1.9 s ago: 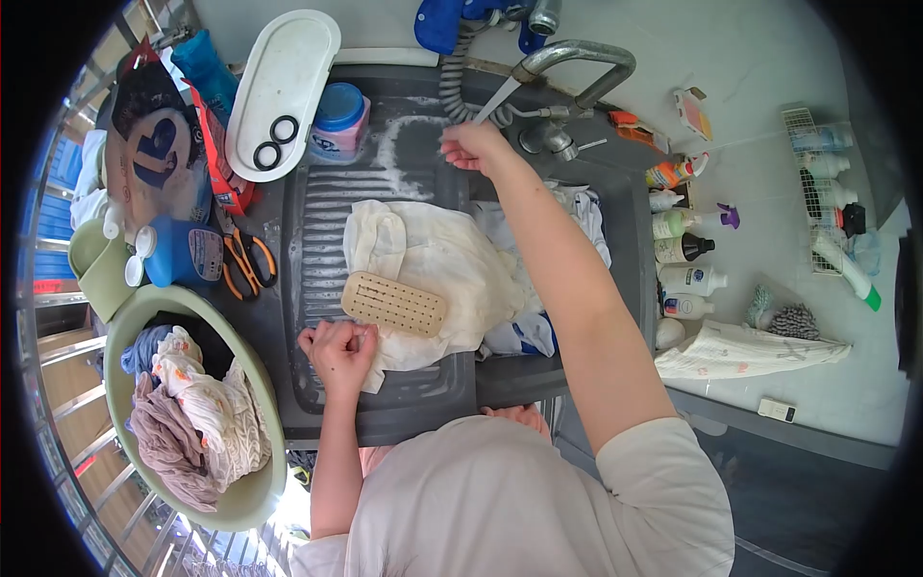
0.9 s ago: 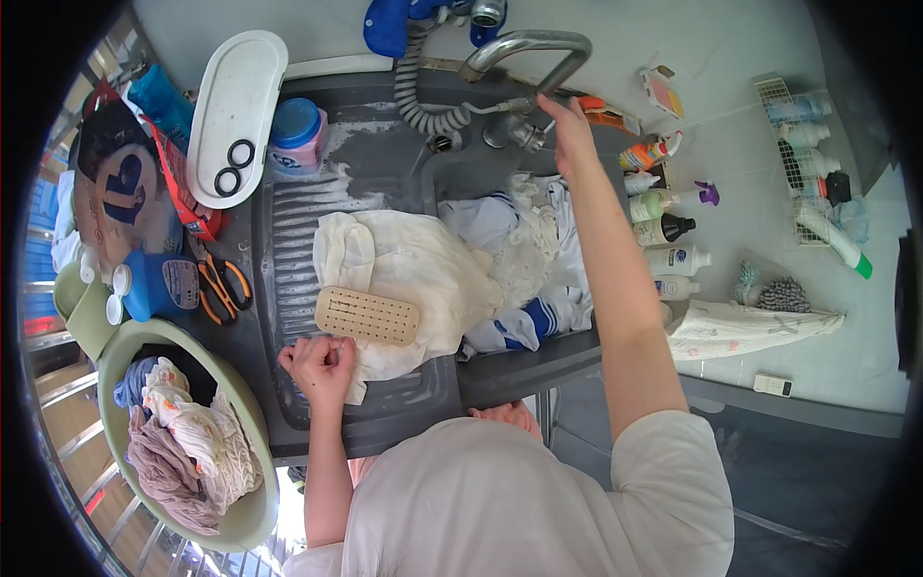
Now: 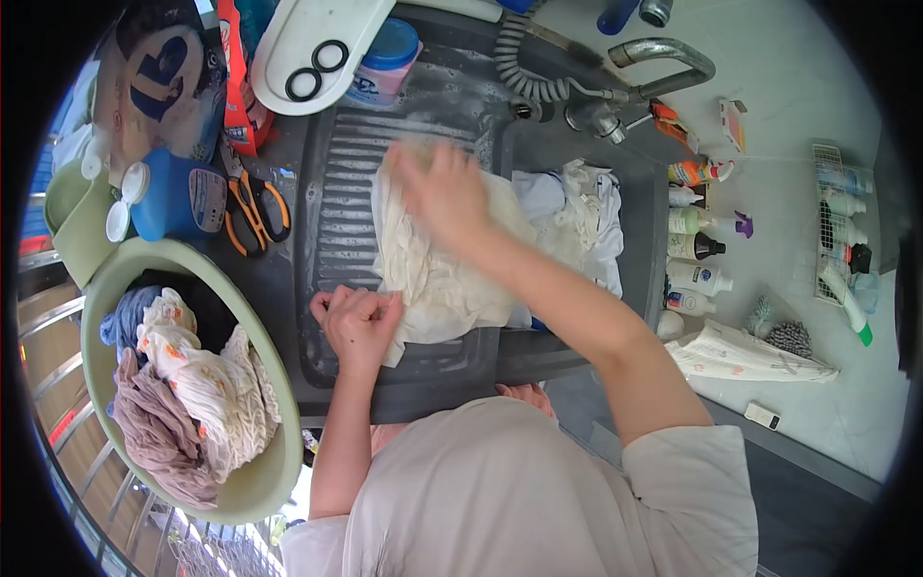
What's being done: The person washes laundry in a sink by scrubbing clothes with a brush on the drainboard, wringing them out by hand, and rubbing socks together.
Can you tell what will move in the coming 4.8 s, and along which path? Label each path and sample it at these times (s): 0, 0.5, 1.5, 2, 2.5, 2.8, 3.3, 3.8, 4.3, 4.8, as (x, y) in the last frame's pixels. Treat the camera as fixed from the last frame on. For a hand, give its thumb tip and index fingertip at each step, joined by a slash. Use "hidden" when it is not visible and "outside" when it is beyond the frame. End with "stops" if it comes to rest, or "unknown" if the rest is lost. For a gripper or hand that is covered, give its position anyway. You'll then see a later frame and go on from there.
beige scrub brush with orange bristles: (427, 162) (464, 155) (695, 284) (528, 257) (500, 242) (675, 171) (391, 195) (382, 252) (390, 139) (391, 262)
cream-colored garment: (444, 274) (449, 264) (554, 276) (507, 306) (473, 312) (566, 190) (490, 226) (468, 221) (429, 229) (463, 215)
left hand: (392, 296)/(385, 310) (382, 293)/(381, 297) (377, 305)/(362, 309) (509, 270)/(501, 257) (419, 275)/(423, 272) (346, 182)/(338, 189) (400, 268)/(377, 263) (429, 315)/(405, 274) (430, 314)/(406, 268) (422, 332)/(407, 285)
right hand: (408, 167)/(404, 135) (451, 143)/(472, 117) (720, 276)/(706, 253) (570, 232)/(521, 217) (529, 207)/(470, 205) (740, 173)/(672, 86) (380, 214)/(396, 157) (373, 276)/(347, 228) (376, 162)/(355, 124) (380, 272)/(346, 240)

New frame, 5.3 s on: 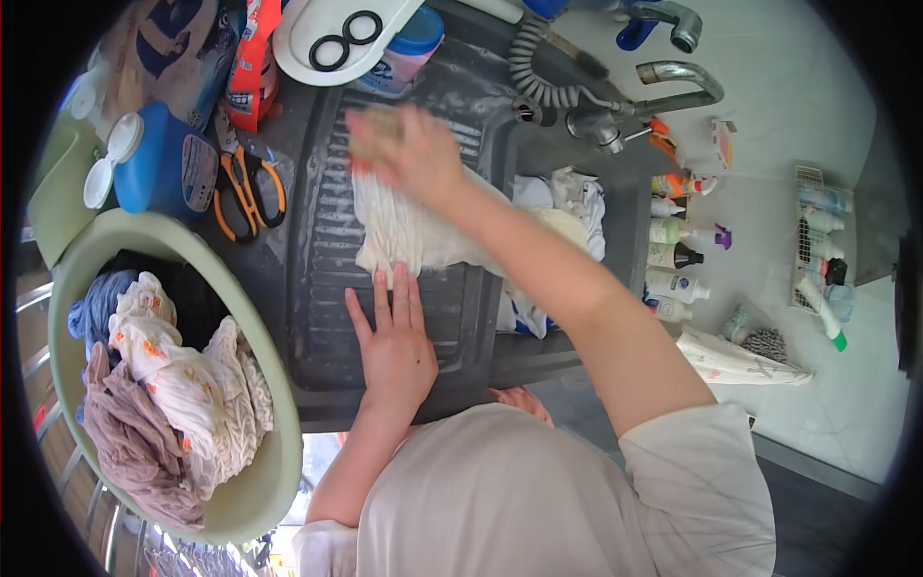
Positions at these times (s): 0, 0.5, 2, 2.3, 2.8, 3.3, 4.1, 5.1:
beige scrub brush with orange bristles: (387, 140) (375, 118) (457, 185) (517, 221) (404, 141) (423, 142) (498, 218) (484, 232)
cream-colored garment: (425, 228) (429, 231) (454, 255) (459, 232) (490, 230) (459, 250) (451, 249) (428, 244)
left hand: (417, 334)/(406, 278) (413, 339)/(407, 281) (376, 321)/(390, 268) (400, 287)/(394, 277) (414, 295)/(414, 252) (397, 306)/(410, 278) (337, 295)/(339, 237) (324, 169)/(313, 163)
right hand: (361, 164)/(348, 115) (361, 141)/(342, 93) (455, 155)/(457, 127) (534, 189)/(500, 165) (379, 157)/(378, 106) (407, 143)/(414, 98) (517, 189)/(486, 162) (497, 208)/(472, 176)

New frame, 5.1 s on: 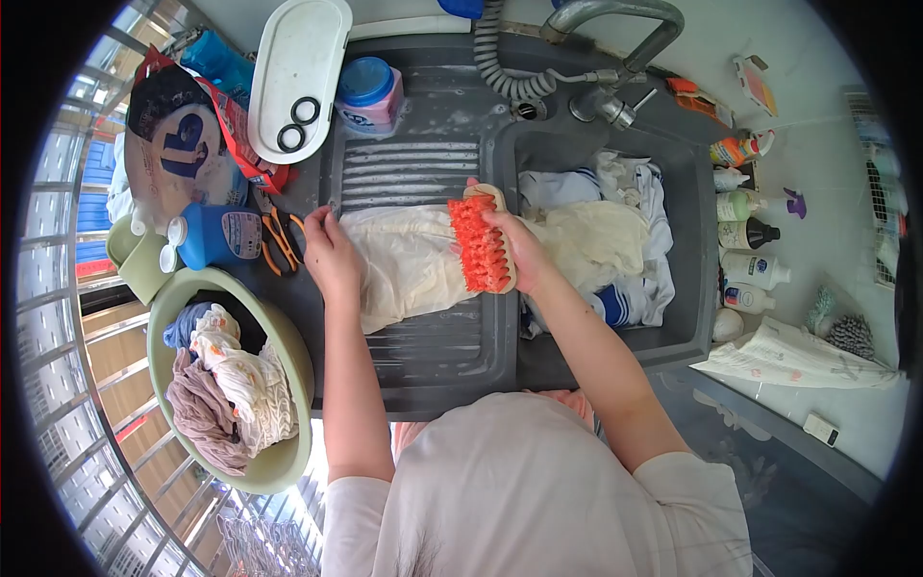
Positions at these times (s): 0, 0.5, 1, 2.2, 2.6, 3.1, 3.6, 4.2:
beige scrub brush with orange bristles: (483, 241) (365, 318) (383, 202) (494, 203) (426, 140) (402, 288) (414, 262) (425, 205)
cream-colored garment: (430, 260) (464, 254) (437, 277) (474, 251) (462, 255) (487, 249) (492, 255) (510, 260)
left hand: (332, 215)/(326, 210) (413, 364)/(409, 332) (406, 360)/(404, 324) (441, 301)/(432, 280) (435, 331)/(439, 311) (437, 358)/(434, 324) (433, 368)/(433, 324) (420, 371)/(430, 327)
right hand: (485, 217)/(467, 190) (360, 331)/(332, 313) (379, 228)/(350, 201) (480, 181)/(487, 132) (407, 171)/(385, 136) (397, 303)/(368, 278) (407, 280)/(381, 246) (413, 229)/(395, 182)

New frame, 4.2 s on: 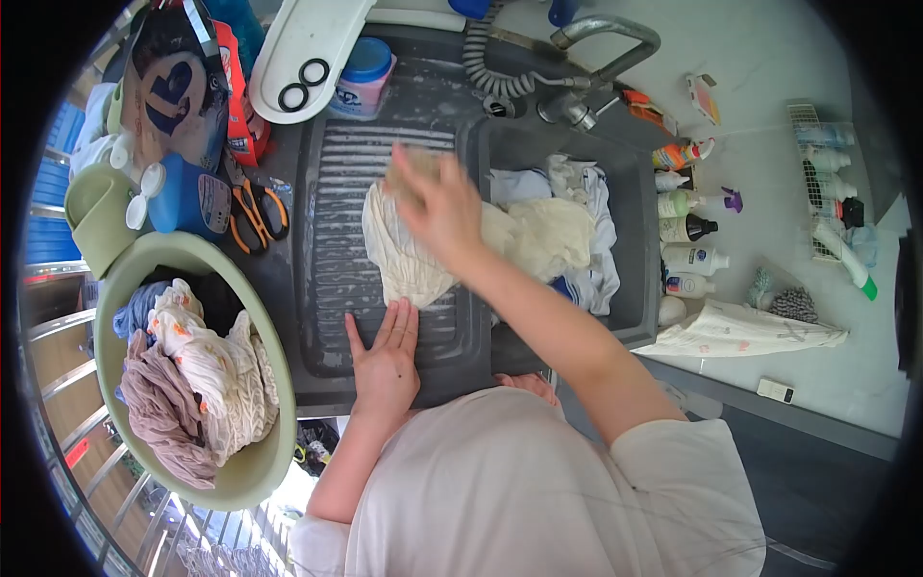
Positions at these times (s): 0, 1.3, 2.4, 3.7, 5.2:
beige scrub brush with orange bristles: (418, 179) (520, 237) (592, 256) (527, 318) (491, 323)
cream-colored garment: (490, 238) (569, 238) stops
left hand: (399, 354)/(410, 307) (527, 265)/(503, 230) (551, 271)/(552, 282) (457, 257)/(462, 231) (521, 300)/(527, 289)
right hand: (401, 204)/(393, 154) (563, 211)/(540, 140) (606, 236)/(529, 229) (556, 339)/(529, 265) (513, 337)/(494, 324)

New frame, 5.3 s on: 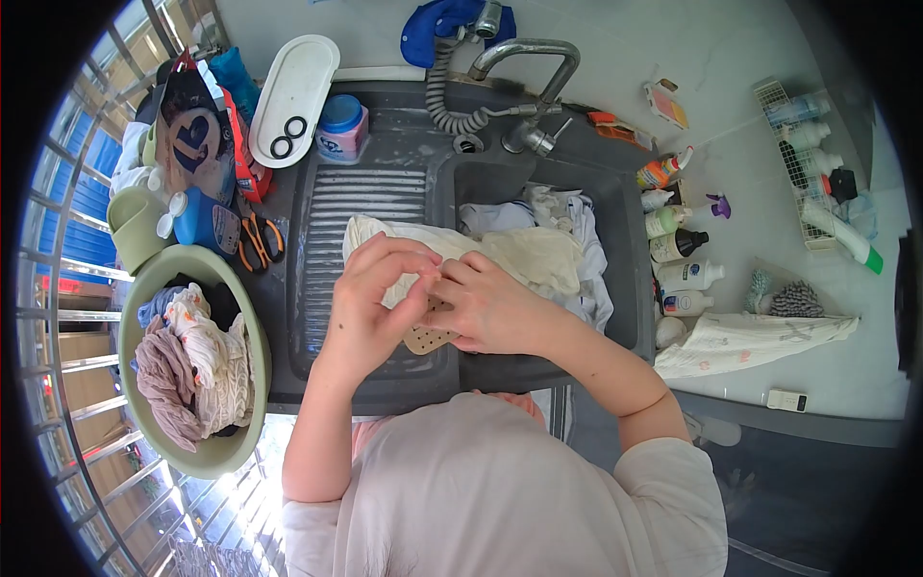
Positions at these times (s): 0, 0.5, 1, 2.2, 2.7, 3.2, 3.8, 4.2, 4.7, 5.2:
beige scrub brush with orange bristles: (434, 326) (451, 307) (508, 247) (551, 222) (461, 172) (425, 143) (425, 143) (425, 137) (395, 141) (400, 161)
cream-colored garment: (498, 252) (498, 252) (498, 252) (498, 252) (498, 252) (441, 224) (549, 246) (602, 276) (628, 265) (611, 222)
left hand: (425, 285)/(428, 274) (390, 238)/(401, 240) (356, 192)/(373, 179) (456, 99)/(458, 113) (373, 194)/(368, 186) (382, 280)/(348, 243) (432, 298)/(433, 273) (445, 173)/(455, 148) (412, 176)/(407, 156) (518, 245)/(520, 228)
right hand: (455, 337)/(423, 324) (478, 325)/(430, 305) (527, 262)/(504, 227) (569, 205)/(538, 196) (474, 147)/(460, 146) (413, 181)/(422, 169) (455, 273)/(472, 278) (665, 255)/(647, 252) (666, 249)/(654, 244) (516, 297)/(516, 293)

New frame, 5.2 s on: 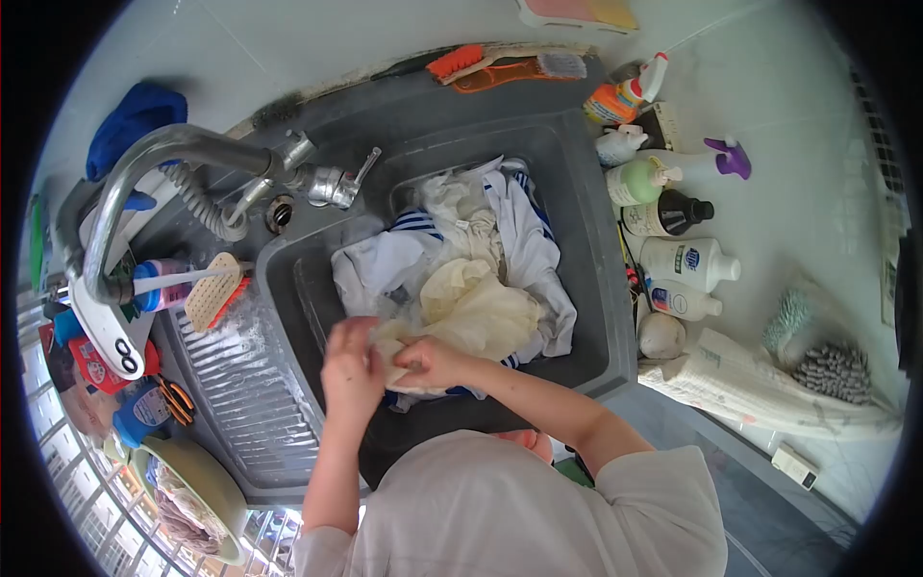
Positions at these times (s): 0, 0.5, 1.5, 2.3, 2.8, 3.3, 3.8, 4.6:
cream-colored garment: (464, 320) (484, 297) (418, 328) (430, 298) (458, 323) (456, 329) (453, 334) (481, 407)
chrome faucet lever handle: (368, 164) (368, 164) (368, 167) (359, 183) stops
left hand: (366, 347)/(363, 321) (450, 333)/(443, 285) (389, 371)/(368, 339) (415, 300)/(409, 280) (456, 376)/(445, 318) (433, 337)/(434, 322) (416, 366)/(416, 340) (491, 374)/(516, 318)
right hand: (408, 377)/(412, 366) (455, 314)/(463, 297) (366, 232)/(375, 166) (452, 299)/(443, 279) (452, 354)/(466, 338) (455, 304)/(464, 294) (486, 340)/(492, 303) (556, 410)/(550, 418)

